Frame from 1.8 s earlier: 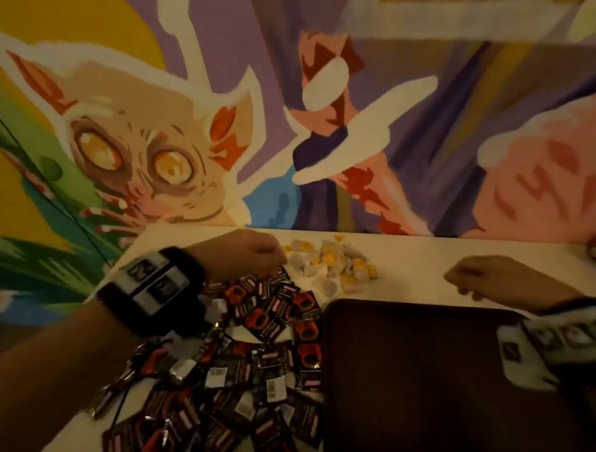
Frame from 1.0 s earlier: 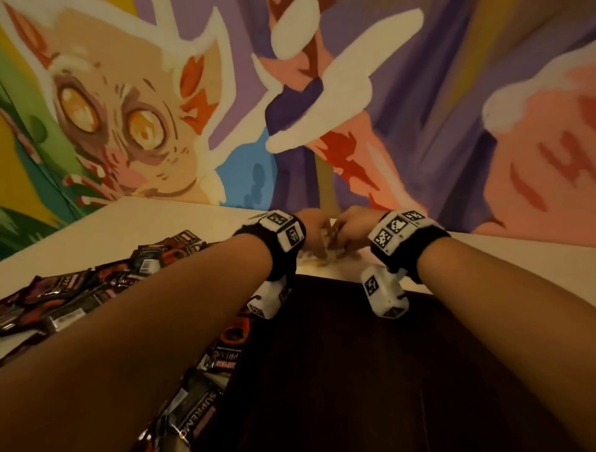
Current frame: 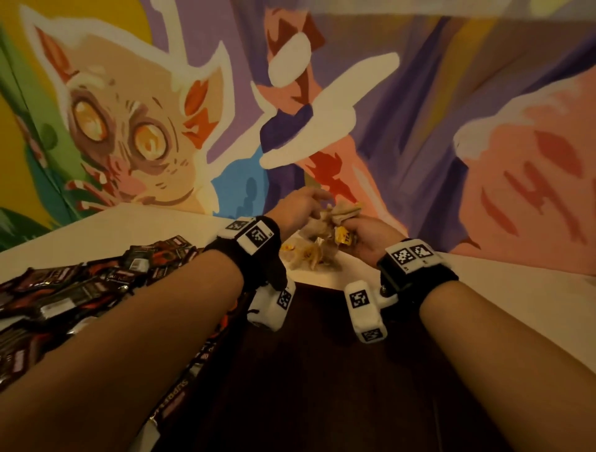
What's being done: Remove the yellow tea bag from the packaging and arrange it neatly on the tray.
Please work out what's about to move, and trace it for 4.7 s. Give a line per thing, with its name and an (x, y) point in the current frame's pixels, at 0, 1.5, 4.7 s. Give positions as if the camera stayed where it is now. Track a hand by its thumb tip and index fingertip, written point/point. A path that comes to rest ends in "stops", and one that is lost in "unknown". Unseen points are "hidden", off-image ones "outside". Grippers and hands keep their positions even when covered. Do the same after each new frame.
bunch of yellow-tagged tea bags: (335, 226) (306, 286) (196, 327)
left hand: (316, 215)/(331, 197) (295, 222)/(347, 252) (223, 302)/(216, 319)
right hand: (334, 223)/(330, 214) (317, 240)/(303, 237) (262, 321)/(273, 316)

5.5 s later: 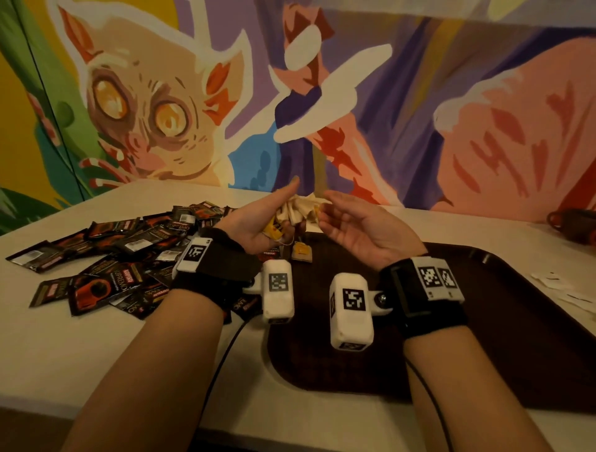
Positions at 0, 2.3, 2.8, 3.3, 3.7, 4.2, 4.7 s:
bunch of yellow-tagged tea bags: (291, 216) (267, 220) (268, 222) (271, 218) (285, 217) (294, 224) (275, 223)
tea bag with yellow tag: hidden (314, 237) (317, 245) (320, 253) stops
tea bag with yellow tag: hidden hidden hidden hidden hidden (317, 215) (343, 212)
left hand: (299, 179)/(308, 202) (280, 187)/(276, 199) (282, 188)/(278, 203) (271, 175)/(281, 197) (282, 175)/(301, 198) (312, 186)/(326, 213) (290, 197)/(292, 204)
right hand: (329, 196)/(325, 193) (320, 234)/(320, 231) unknown

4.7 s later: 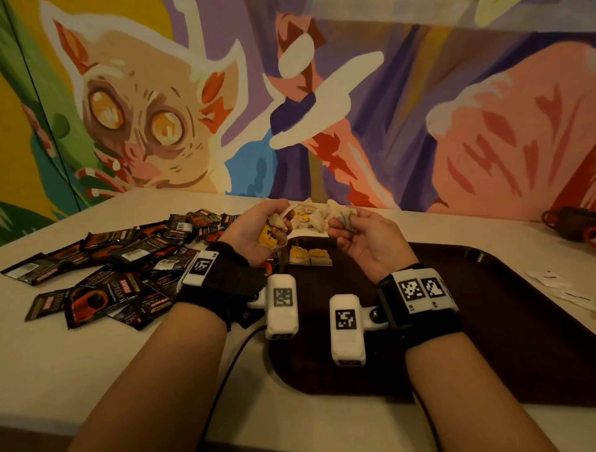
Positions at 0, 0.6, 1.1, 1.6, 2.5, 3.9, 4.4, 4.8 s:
bunch of yellow-tagged tea bags: (274, 229) (291, 235) (281, 232) (258, 223) (264, 223) (273, 229) (269, 233) (271, 237)
tea bag with yellow tag: (341, 216) (332, 216) (314, 219) (300, 253) (298, 258) stops
tea bag with yellow tag: hidden hidden hidden hidden hidden (332, 198) (360, 181) (374, 182)
left hand: (288, 202)/(290, 210) (322, 215)/(331, 206) (311, 205)/(318, 208) (276, 187)/(276, 198) (259, 178)/(278, 202) (285, 206)/(288, 194) (285, 205)/(289, 199) (288, 214)/(294, 203)
right hand: (349, 215)/(341, 206) (339, 225)/(338, 218) (317, 203)/(317, 207) (313, 252)/(303, 246) (307, 241)/(309, 238) (339, 205)/(340, 190) (368, 191)/(368, 168) (381, 178)/(382, 170)

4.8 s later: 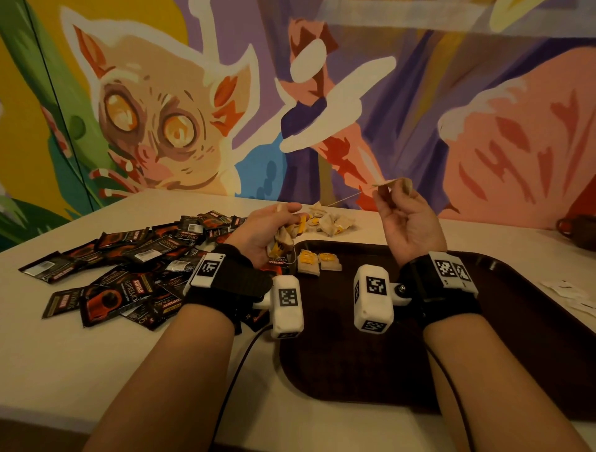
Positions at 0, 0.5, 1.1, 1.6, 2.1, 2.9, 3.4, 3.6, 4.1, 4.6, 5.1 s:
bunch of yellow-tagged tea bags: (281, 240) (279, 242) (277, 230) (270, 220) (274, 218) (281, 215) (279, 233) (278, 235) (277, 233) (280, 232) (286, 214)
tea bag with yellow tag: (386, 187) (391, 202) (384, 211) (374, 218) (333, 203) (305, 202) (311, 212) (315, 222) (331, 257) (332, 263) (329, 264)
left hand: (299, 218)/(305, 207) (299, 218)/(304, 212) (293, 193)/(297, 200) (284, 192)/(285, 197) (295, 188)/(289, 193) (295, 181)/(304, 189) (304, 204)/(304, 203) (305, 207)/(307, 207) (294, 195)/(297, 205) (286, 186)/(294, 205) (275, 182)/(304, 186)
right hand: (393, 183)/(395, 176) (394, 196)/(394, 180) (386, 207)/(375, 198) (370, 219)/(364, 213) (324, 192)/(325, 186) (302, 193)/(299, 186) (311, 207)/(311, 201) (314, 216)/(315, 210) (332, 254)/(332, 252) (333, 255)/(335, 252) (311, 200)/(307, 210)

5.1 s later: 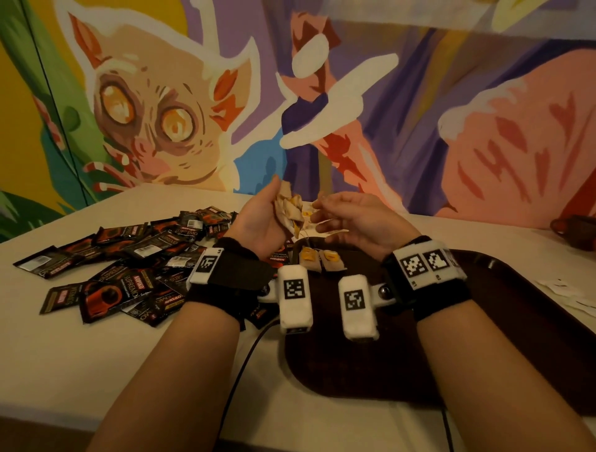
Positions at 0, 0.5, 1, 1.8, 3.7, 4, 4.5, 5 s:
bunch of yellow-tagged tea bags: (290, 211) (297, 209) (301, 205) (305, 225) (276, 208) (276, 201) (286, 201) (288, 210)
tea bag with yellow tag: hidden (304, 218) (320, 217) (334, 220) (307, 256) stops
left hand: (278, 177)/(308, 183) (284, 186)/(324, 202) (314, 206)/(319, 198) (322, 200)/(320, 208) (273, 175)/(276, 195) (252, 160)/(283, 191) (298, 209)/(297, 202) (274, 182)/(288, 205)
right hand: (316, 197)/(311, 207) (305, 236)/(308, 220) (333, 214)/(327, 204) (337, 210)/(338, 200) (310, 253)/(310, 248) (310, 247)/(308, 249) (326, 216)/(326, 215) (323, 284)/(310, 277)

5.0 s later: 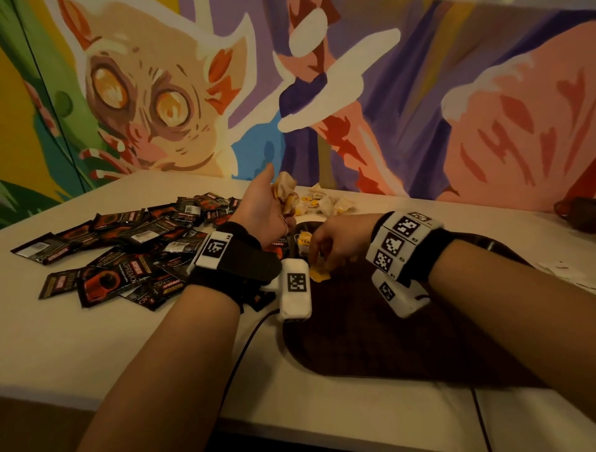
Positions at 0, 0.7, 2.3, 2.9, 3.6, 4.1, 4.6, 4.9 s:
bunch of yellow-tagged tea bags: (285, 194) (287, 194) (285, 191) (297, 188) (319, 220) (295, 221) hidden hidden
loose yellow tea tag: (319, 274) (307, 241) stops
left hand: (271, 165)/(285, 188) (281, 171)/(294, 184) (281, 173)/(292, 183) (290, 179)/(303, 182) (338, 203)/(350, 194) (310, 196)/(322, 187) (335, 200)/(346, 197) (332, 196)/(335, 194)
right hand: (322, 267)/(308, 261) (319, 257)/(322, 248) (339, 244)/(336, 240) (328, 190)/(332, 190) (339, 205)/(342, 202) (355, 202)/(352, 192) (352, 200)/(349, 188) (337, 202)/(341, 180)

